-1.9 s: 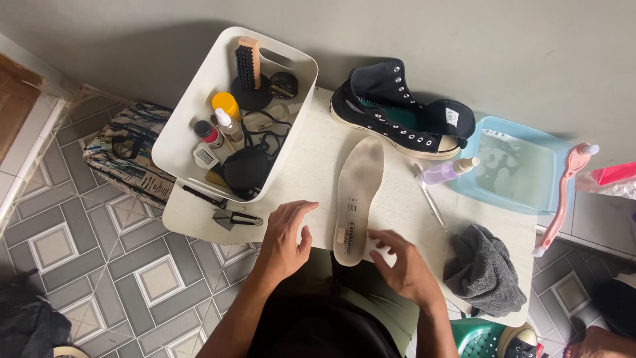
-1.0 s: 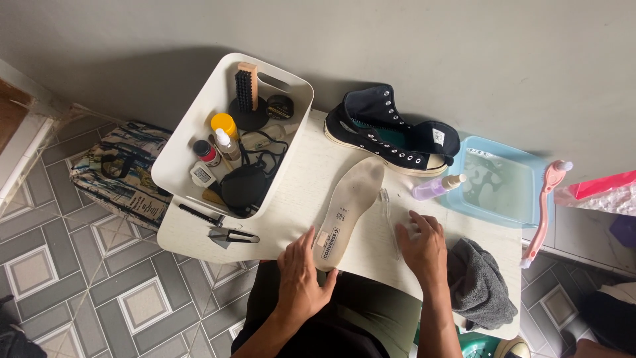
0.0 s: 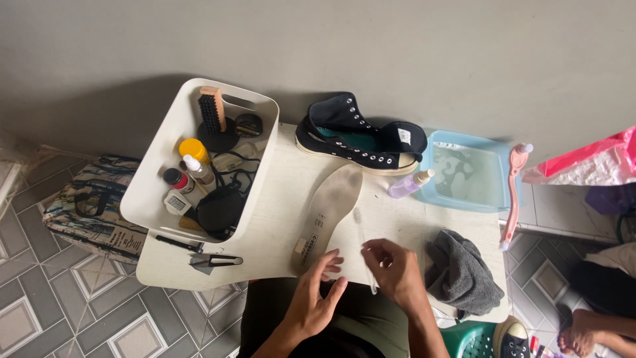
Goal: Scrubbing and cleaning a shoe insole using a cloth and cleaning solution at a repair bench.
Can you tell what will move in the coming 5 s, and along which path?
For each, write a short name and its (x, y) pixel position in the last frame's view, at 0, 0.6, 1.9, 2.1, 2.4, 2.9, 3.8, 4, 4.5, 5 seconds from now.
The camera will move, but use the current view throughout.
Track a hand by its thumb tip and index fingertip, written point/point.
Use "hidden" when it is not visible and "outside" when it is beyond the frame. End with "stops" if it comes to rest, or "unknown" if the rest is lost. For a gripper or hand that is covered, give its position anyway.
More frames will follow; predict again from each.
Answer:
beige shoe insole: (325, 217) (325, 217) (325, 217) (325, 217) (325, 217) (325, 217) (354, 238) (352, 238) (355, 237) (316, 225)
clear toothbrush: (365, 247) (317, 240) (370, 240) (378, 246) (345, 244) (334, 238) (289, 233) (316, 236) (329, 232) (289, 238)
dark grey cloth: (462, 272) (448, 263) (494, 308) (458, 253) (441, 255) (462, 330) (390, 246) (385, 242) (404, 241) (468, 268)
left hand: (346, 279)/(338, 253) (301, 263)/(318, 264) (325, 270)/(336, 276) (329, 272)/(337, 280) (315, 273)/(324, 280) (315, 269)/(326, 277) (320, 275)/(286, 245) (330, 293)/(306, 256) (325, 276)/(306, 255) (300, 273)/(271, 252)
right hand: (365, 256)/(364, 250) (431, 273)/(454, 242) (498, 298)/(505, 289) (460, 246)/(468, 225) (442, 246)/(447, 232) (464, 322)/(464, 307) (394, 246)/(389, 239) (389, 248)/(383, 220) (410, 251)/(418, 220) (466, 282)/(486, 252)

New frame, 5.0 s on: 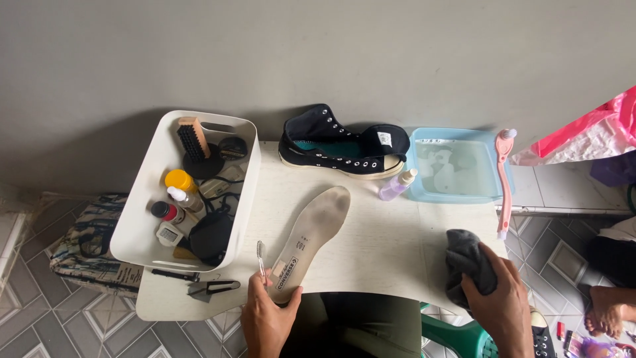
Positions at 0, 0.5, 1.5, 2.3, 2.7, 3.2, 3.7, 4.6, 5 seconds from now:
clear toothbrush: (261, 265) (264, 278) (343, 265) (431, 156) (430, 158) (435, 157) (432, 154) (427, 148) (425, 156)
dark grey cloth: (467, 266) (492, 318) (430, 275) stops
left hand: (298, 291)/(266, 273) (297, 288)/(274, 294) (341, 289)/(358, 282) (353, 280)/(358, 275) (354, 271)/(359, 271) (346, 268)/(351, 266) (344, 267)/(350, 263) stops
right hand: (466, 281)/(483, 247) (532, 330)/(533, 330) (342, 281)/(326, 274) (431, 162)/(428, 159) (430, 163)/(430, 171) (435, 163)/(429, 160) (432, 156)/(430, 164) (426, 154)/(426, 145) (423, 161)/(429, 171)

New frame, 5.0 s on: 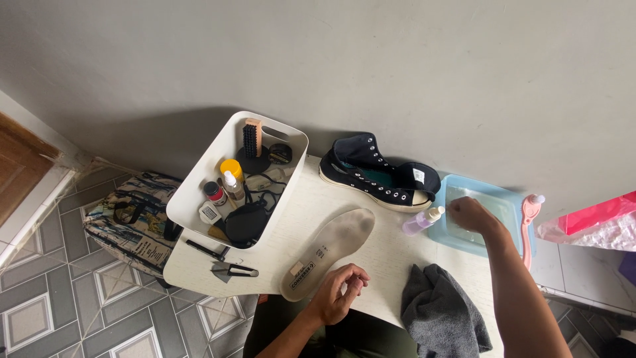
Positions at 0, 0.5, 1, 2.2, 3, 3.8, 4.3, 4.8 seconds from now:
right hand: (453, 211)/(457, 222) (454, 205)/(451, 210) (452, 206)/(449, 205) (454, 201)/(458, 208) (443, 205)/(453, 222) (446, 206)/(445, 206) stops

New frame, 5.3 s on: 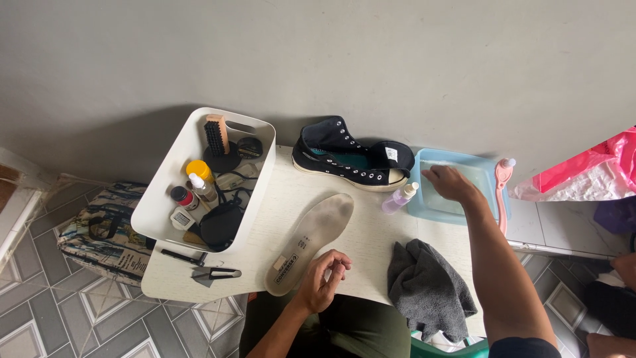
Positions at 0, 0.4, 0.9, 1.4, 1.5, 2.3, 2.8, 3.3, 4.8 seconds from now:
clear toothbrush: (431, 173) (431, 172) (445, 162) (443, 180) (443, 182) (471, 172) (352, 219) (327, 245) (353, 233)
left hand: (343, 268)/(350, 266) (343, 268)/(350, 266) (343, 268)/(349, 267) (343, 269)/(349, 267) (342, 269)/(349, 268) (332, 277)/(338, 271) (305, 282)/(291, 238) (303, 280)/(289, 237) (300, 278)/(281, 236)
right hand: (425, 171)/(433, 186) (427, 174)/(427, 179) (451, 172)/(442, 160) (444, 186)/(437, 177) (442, 187)/(438, 180) (481, 193)/(477, 173) (359, 229)/(352, 217) (337, 253)/(327, 248) (357, 245)/(354, 244)

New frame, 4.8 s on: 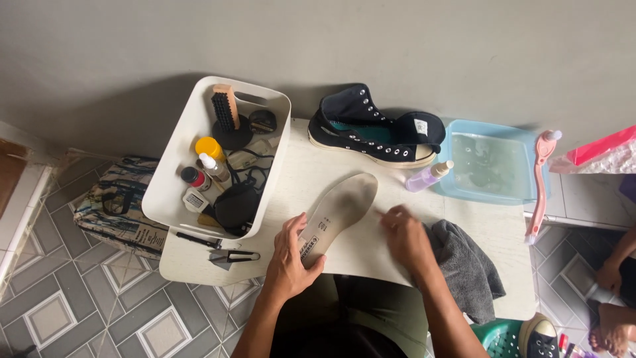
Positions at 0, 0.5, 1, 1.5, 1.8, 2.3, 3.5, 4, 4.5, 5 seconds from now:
clear toothbrush: (379, 212) (388, 212) (364, 237) (421, 208) (508, 144) (512, 156) (376, 221) (386, 198) (400, 222) (400, 222)
dark grey cloth: (466, 266) (466, 266) (466, 266) (466, 266) (466, 266) (466, 266) (466, 266) (466, 266) (442, 257) (486, 267)
right hand: (383, 226)/(379, 224) (392, 221)/(392, 225) (371, 246)/(359, 235) (414, 218)/(407, 204) (511, 154)/(508, 140) (513, 172)/(510, 156) (382, 225)/(373, 219) (391, 202)/(386, 192) (437, 265)/(468, 235) (504, 286)/(532, 242)

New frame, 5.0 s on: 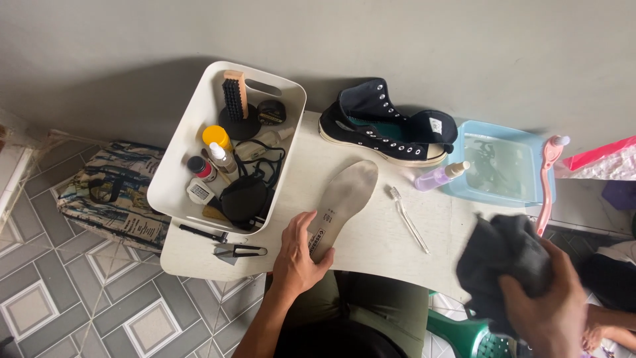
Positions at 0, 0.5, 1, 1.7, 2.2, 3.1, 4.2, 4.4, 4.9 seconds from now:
beige shoe insole: (337, 210) (322, 224) (330, 211) (343, 182) (334, 209) stops
dark grey cloth: (500, 266) (347, 205) (362, 201) (353, 233) (432, 288) (409, 261) (389, 248) (395, 232) (399, 242)
left hand: (331, 251)/(313, 212) (328, 251)/(305, 210) (328, 248)/(304, 207) (326, 248)/(303, 204) (372, 271)/(363, 220) (365, 255)/(360, 233) (367, 275)/(368, 262) (366, 280)/(367, 269) (360, 286)/(363, 280)
right hand: (512, 285)/(540, 242) (331, 203)/(344, 179) (349, 206)/(366, 193) (329, 215)/(347, 208) (434, 271)/(377, 214) (471, 254)/(484, 217) (493, 332)/(419, 258) (521, 324)/(450, 290) outside/(410, 280)

